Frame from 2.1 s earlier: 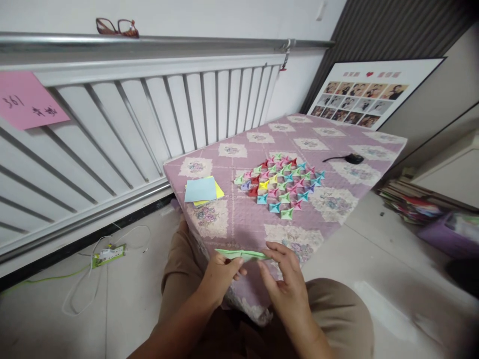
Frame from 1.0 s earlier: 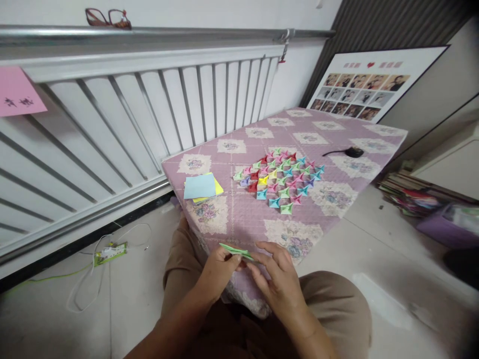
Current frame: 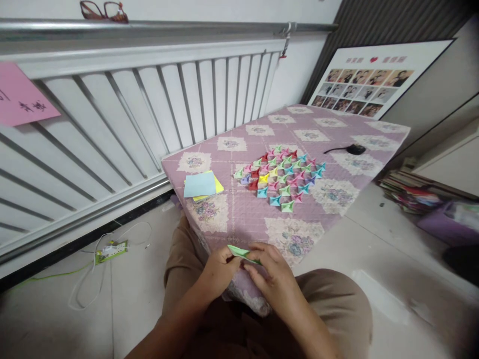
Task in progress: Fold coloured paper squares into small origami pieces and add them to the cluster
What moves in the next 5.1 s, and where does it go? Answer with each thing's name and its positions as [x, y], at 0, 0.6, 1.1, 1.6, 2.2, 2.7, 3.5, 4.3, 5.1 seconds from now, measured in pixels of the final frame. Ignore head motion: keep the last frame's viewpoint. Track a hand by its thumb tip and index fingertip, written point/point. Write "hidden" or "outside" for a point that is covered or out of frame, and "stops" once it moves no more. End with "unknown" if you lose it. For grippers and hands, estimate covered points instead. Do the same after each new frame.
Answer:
light green origami paper: [241, 253] [245, 255] [249, 266] [248, 271] [251, 273] [250, 269] [247, 254] [256, 260] [258, 274]
left hand: [241, 259]/[247, 259] [241, 264]/[245, 258] [241, 263]/[242, 256] [240, 266]/[247, 256] [241, 272]/[253, 249] [241, 268]/[234, 265] [249, 265]/[251, 263] [257, 270]/[253, 280] [249, 281]/[245, 287]
right hand: [250, 262]/[246, 259] [250, 268]/[241, 264] [261, 261]/[246, 260] [254, 274]/[242, 271] [254, 276]/[252, 283] [259, 272]/[267, 283] [256, 260]/[260, 266] [263, 249]/[268, 266] [257, 259]/[262, 266]

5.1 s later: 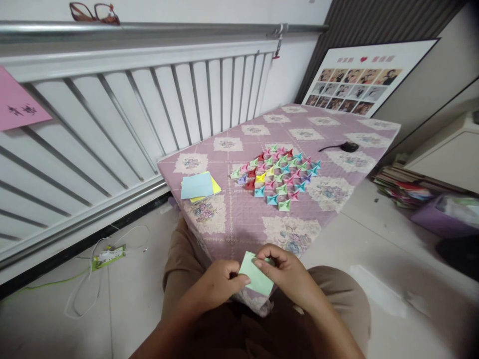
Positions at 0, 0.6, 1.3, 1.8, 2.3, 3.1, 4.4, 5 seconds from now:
light green origami paper: [256, 274] [257, 276] [251, 281] [251, 281] [251, 284] [254, 268] [259, 258] [257, 266]
left hand: [247, 281]/[243, 287] [248, 282]/[242, 287] [244, 261]/[244, 263] [243, 260]/[242, 264] [244, 262]/[245, 266] [243, 261]/[240, 267] [256, 278]/[256, 277] [256, 290]/[257, 271]
right hand: [255, 259]/[260, 265] [255, 255]/[260, 266] [251, 257]/[259, 269] [250, 257]/[257, 266] [250, 256]/[249, 264] [261, 249]/[260, 254] [272, 241]/[270, 248] [263, 244]/[264, 252]

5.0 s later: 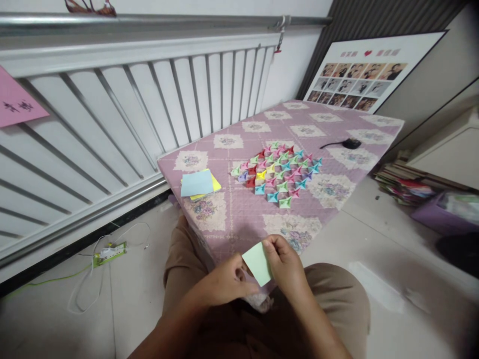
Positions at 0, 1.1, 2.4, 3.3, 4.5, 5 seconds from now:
light green origami paper: [257, 263] [249, 248] [252, 242] stops
left hand: [256, 287]/[257, 268] [238, 240]/[236, 242] [239, 238]/[244, 236] [239, 241]/[248, 236] [247, 239]/[248, 233] [246, 240]/[247, 238]
right hand: [264, 242]/[264, 249] [255, 248]/[254, 252] [259, 242]/[259, 235] [259, 243]/[256, 234] [260, 242]/[256, 237] [260, 243]/[258, 239]

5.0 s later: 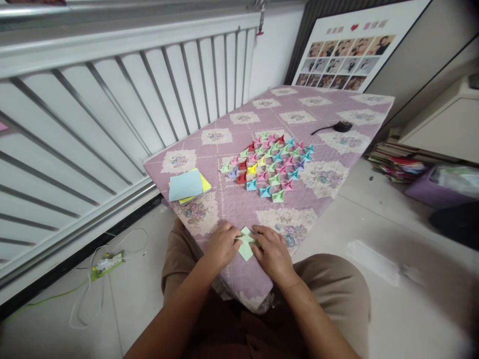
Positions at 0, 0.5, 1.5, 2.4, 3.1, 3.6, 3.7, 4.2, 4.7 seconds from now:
left hand: [239, 241]/[240, 239] [235, 242]/[238, 242] [236, 253]/[244, 245] [227, 251]/[234, 241] [242, 259]/[248, 248] stops
right hand: [253, 243]/[251, 238] [254, 244]/[251, 243] [261, 251]/[254, 246] [260, 256]/[254, 246] [256, 241]/[255, 232] [252, 238]/[251, 236] [254, 238]/[252, 238] [253, 237]/[253, 239] [252, 241]/[249, 242]

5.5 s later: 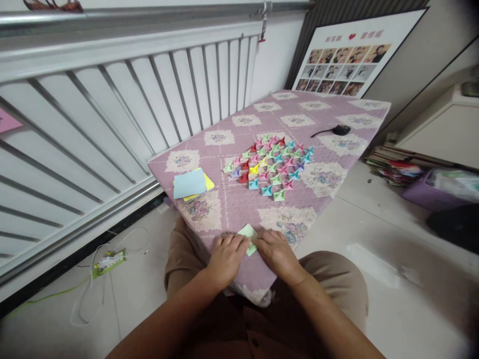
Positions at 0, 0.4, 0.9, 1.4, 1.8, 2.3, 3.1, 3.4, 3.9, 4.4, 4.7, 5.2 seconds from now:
left hand: [241, 252]/[249, 240] [242, 254]/[250, 245] [242, 255]/[250, 248] [242, 260]/[253, 250] [241, 259]/[252, 250] [237, 240]/[242, 233] [243, 240]/[241, 233] [243, 240]/[244, 234] [242, 237]/[244, 238] [241, 235]/[243, 235] [243, 233]/[245, 233] [246, 245]/[244, 247]
right hand: [256, 244]/[251, 243] [261, 247]/[253, 243] [255, 254]/[247, 245] [269, 250]/[262, 242] [255, 237]/[255, 243] [256, 239]/[258, 233] [257, 240]/[259, 233] [257, 240]/[257, 231] [256, 238]/[257, 236] [251, 240]/[246, 239] [254, 234]/[253, 236] [254, 245]/[252, 247]

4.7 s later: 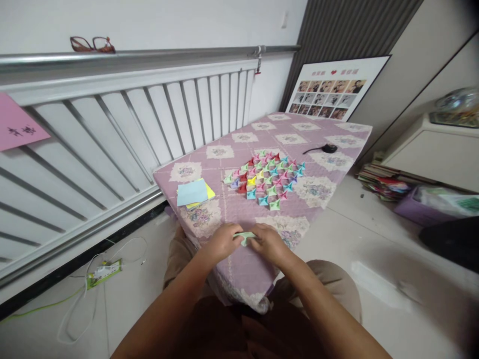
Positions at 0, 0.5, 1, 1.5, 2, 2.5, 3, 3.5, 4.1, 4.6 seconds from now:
light green origami paper: [245, 238] [247, 248] [247, 251] [247, 249] [246, 250] [248, 250] [245, 248] [248, 245] [250, 246] [250, 249]
left hand: [241, 237]/[243, 238] [243, 250]/[242, 252] [239, 257]/[239, 259] [237, 250]/[235, 255] [238, 249]/[234, 254] [237, 250]/[234, 253] [237, 250]/[233, 251] [243, 255]/[249, 250] [244, 271]/[249, 249] [241, 273]/[249, 252]
right hand: [251, 238]/[250, 240] [251, 249]/[250, 252] [255, 255]/[254, 256] [254, 248]/[259, 256] [254, 248]/[262, 256] [261, 247]/[259, 244] [246, 263]/[243, 249] [246, 263]/[245, 252] [245, 271]/[245, 254] [260, 271]/[258, 254]

